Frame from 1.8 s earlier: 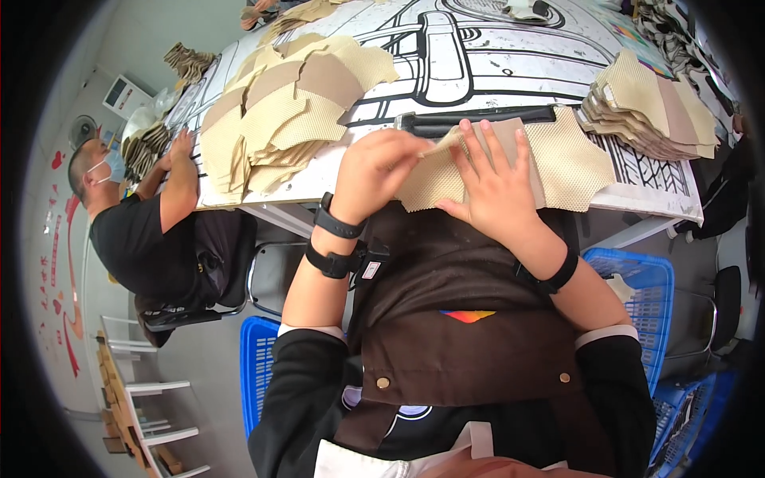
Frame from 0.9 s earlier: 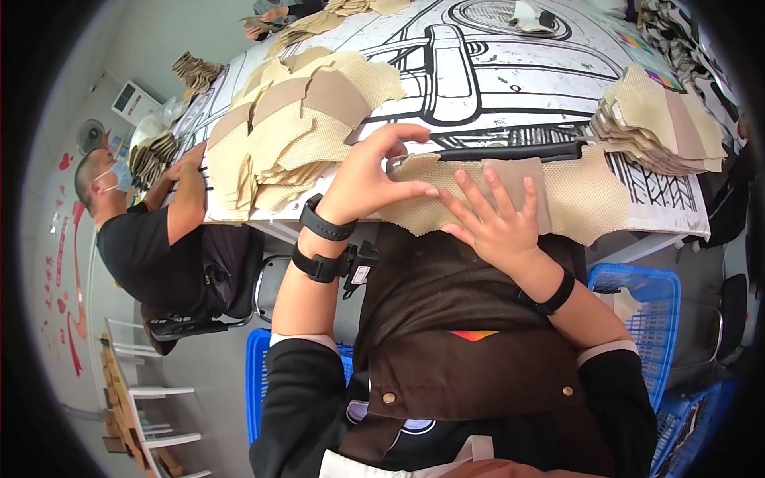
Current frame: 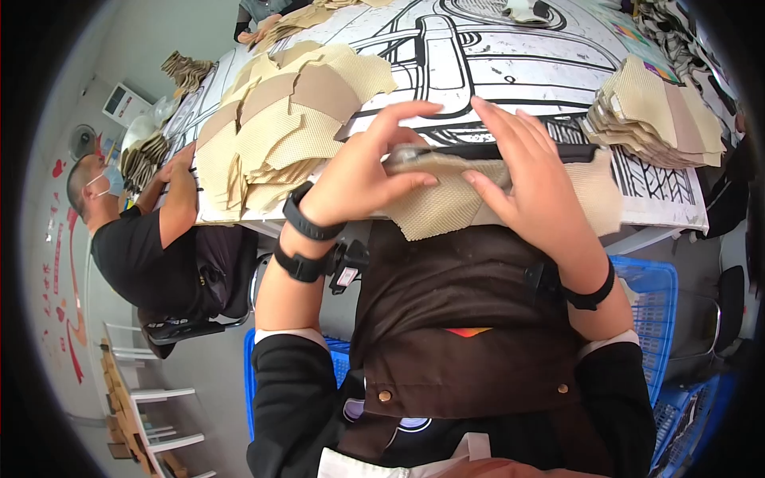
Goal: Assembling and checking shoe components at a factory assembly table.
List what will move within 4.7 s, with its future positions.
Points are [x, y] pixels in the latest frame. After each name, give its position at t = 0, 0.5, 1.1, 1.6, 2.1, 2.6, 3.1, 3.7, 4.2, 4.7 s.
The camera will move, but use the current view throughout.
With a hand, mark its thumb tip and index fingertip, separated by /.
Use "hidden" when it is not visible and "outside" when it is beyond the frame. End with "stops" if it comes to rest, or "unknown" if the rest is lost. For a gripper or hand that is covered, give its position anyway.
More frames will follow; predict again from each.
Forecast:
beige mesh-lined shoe upper with black collar: [502, 189] [489, 209] [507, 157] [506, 161] [509, 160] [509, 160] [513, 157] [505, 157] [506, 157] [489, 156]
left hand: [428, 181]/[433, 111] [451, 252]/[367, 248] [412, 152]/[395, 142] [422, 154]/[411, 162] [438, 169]/[419, 164] [457, 164]/[445, 157] [494, 146]/[479, 145] [430, 155]/[418, 163] [428, 145]/[421, 138] [405, 119]/[401, 129]
right hand: [478, 171]/[477, 124] [527, 214]/[515, 187] [480, 193]/[479, 165] [477, 196]/[476, 186] [472, 200]/[469, 186] [471, 200]/[473, 197] [468, 205]/[472, 198] [479, 196]/[465, 172] [473, 158]/[482, 175] [473, 149]/[481, 157]

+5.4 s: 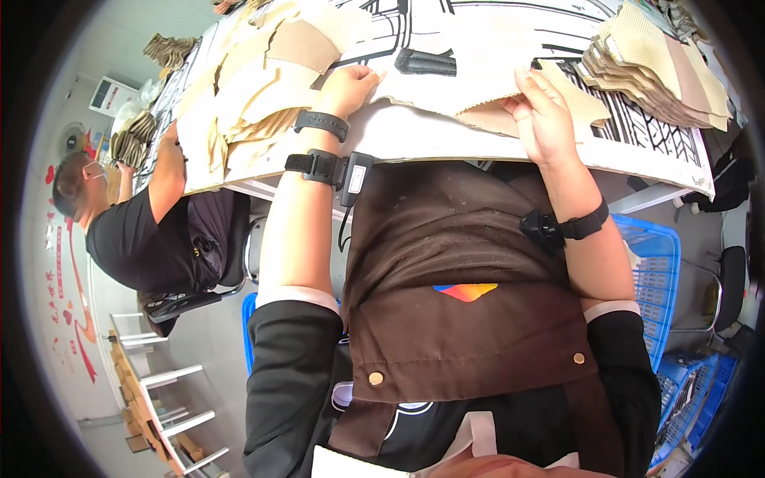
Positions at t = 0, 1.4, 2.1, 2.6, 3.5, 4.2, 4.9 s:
beige mesh-lined shoe upper with black collar: [484, 90] [486, 97] [485, 92] [475, 93] [461, 89] [462, 83] [493, 44]
left hand: [382, 74]/[375, 86] [446, 89]/[412, 98] [404, 106]/[385, 129] [401, 110]/[384, 128] [406, 99]/[418, 126] [391, 88]/[405, 98] [461, 105]/[454, 54]
right hand: [518, 72]/[500, 68] [470, 137]/[471, 128] [452, 141]/[437, 109] [445, 127]/[438, 108] [476, 82]/[460, 77] [482, 87]/[459, 92] [610, 114]/[523, 35]

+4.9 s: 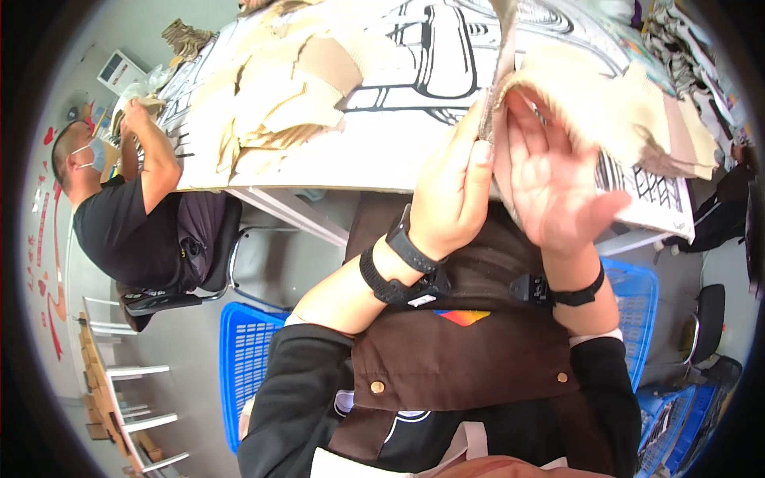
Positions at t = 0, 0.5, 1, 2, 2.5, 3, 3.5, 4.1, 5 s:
beige mesh-lined shoe upper with black collar: [520, 102] [506, 146] [501, 246] [517, 256] [527, 263] [536, 262] [550, 267] [550, 267] [469, 182]
left hand: [484, 150]/[484, 104] [439, 143]/[441, 120] [454, 207]/[468, 206] [483, 278]/[510, 202] [489, 275]/[521, 226] [492, 279]/[529, 222] [508, 286]/[538, 234] [508, 277]/[531, 242] [427, 172]/[365, 86]
right hand: [607, 170]/[545, 96] [566, 252]/[598, 283] [493, 303]/[496, 314] [520, 285]/[525, 297] [544, 286]/[561, 299] [550, 293]/[549, 265] [555, 287]/[592, 274] [560, 270]/[615, 260] [508, 217]/[515, 158]

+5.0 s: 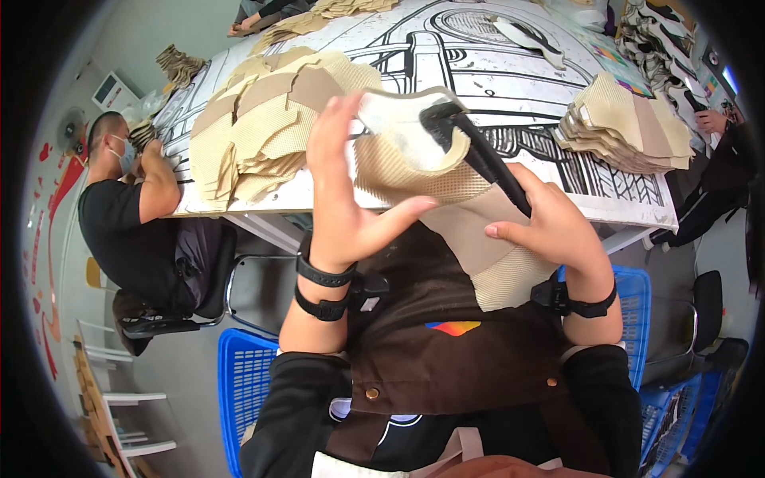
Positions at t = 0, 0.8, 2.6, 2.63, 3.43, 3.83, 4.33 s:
beige mesh-lined shoe upper with black collar: [454, 197] [455, 241] [472, 201] [475, 203] [490, 196] [497, 204] [480, 185]
left hand: [415, 187]/[358, 114] [418, 203]/[388, 173] [351, 212]/[353, 212] [341, 215]/[361, 212] [481, 229]/[451, 160] [477, 227]/[449, 165] [466, 208]/[433, 158]
right hand: [492, 226]/[495, 172] [493, 254]/[491, 211] [525, 230]/[532, 170] [524, 222]/[535, 167] [566, 225]/[644, 151] [572, 159]/[609, 114] [540, 168]/[555, 132]

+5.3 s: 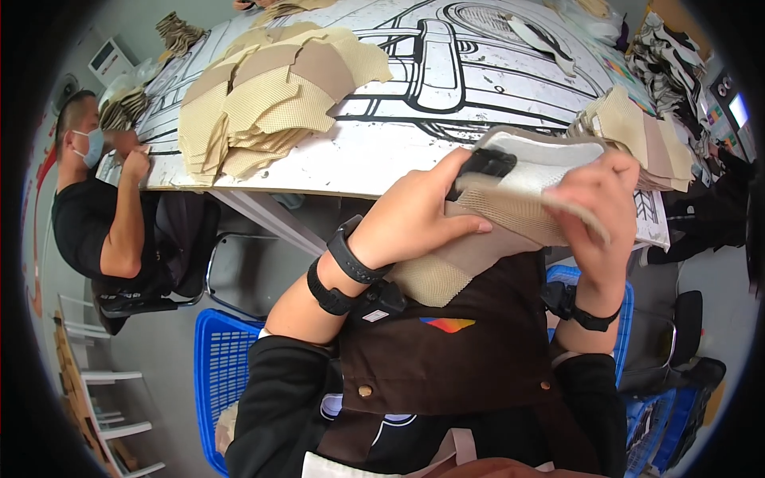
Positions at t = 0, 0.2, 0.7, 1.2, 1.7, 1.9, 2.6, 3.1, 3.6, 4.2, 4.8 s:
beige mesh-lined shoe upper with black collar: [502, 215] [509, 217] [511, 206] [500, 188] [498, 196] [506, 215] [571, 224] [556, 245] [555, 236] [610, 154] [668, 132]
left hand: [485, 224]/[472, 163] [493, 221]/[479, 171] [503, 203]/[482, 173] [471, 161]/[480, 140] [477, 198]/[475, 174] [483, 217]/[489, 190] [467, 254]/[489, 113] [435, 209]/[463, 208] [450, 226]/[473, 228] [397, 149]/[403, 115] [415, 161]/[408, 131]
right hand: [542, 220]/[544, 199] [544, 181]/[563, 171] [538, 182]/[563, 176] [530, 215]/[533, 152] [538, 195]/[523, 156] [560, 218]/[541, 181] [582, 233]/[591, 210] [603, 242]/[600, 243] [621, 260]/[621, 256] [637, 172]/[632, 149] [680, 148]/[679, 150]

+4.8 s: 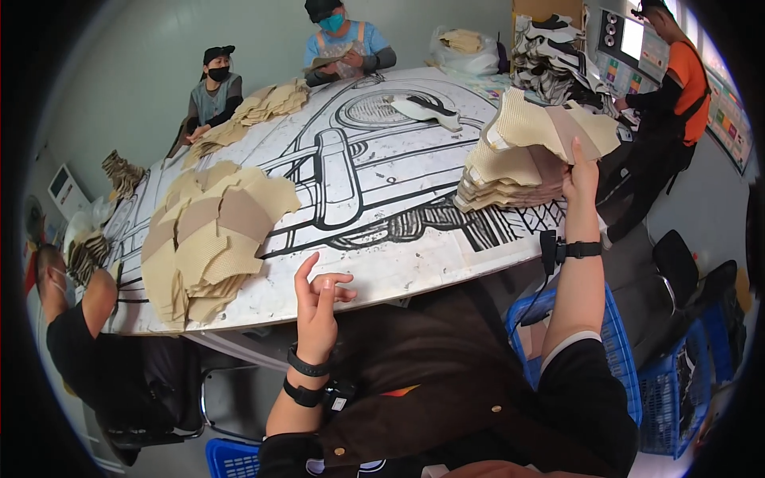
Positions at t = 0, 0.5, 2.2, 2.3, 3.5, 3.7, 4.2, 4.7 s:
beige mesh-lined shoe upper with black collar: [556, 129] [541, 145] [537, 154] stops
white-backed shoe upper with black collar: [424, 110] [424, 110] [427, 108] [422, 109] [407, 112] [383, 138] [362, 261] [355, 259]
left hand: [327, 278]/[317, 254] [342, 282]/[325, 255] [316, 286]/[317, 277] [316, 287]/[317, 278] [312, 284]/[315, 282] [305, 278]/[310, 276] [282, 267]/[284, 260] [288, 268]/[283, 260]
right hand: [574, 134]/[576, 136] [556, 148]/[590, 150] [459, 135]/[464, 131] [457, 135]/[461, 131] [400, 128]/[403, 126] [372, 166]/[373, 168] [459, 245]/[458, 240] [451, 239]/[451, 235]

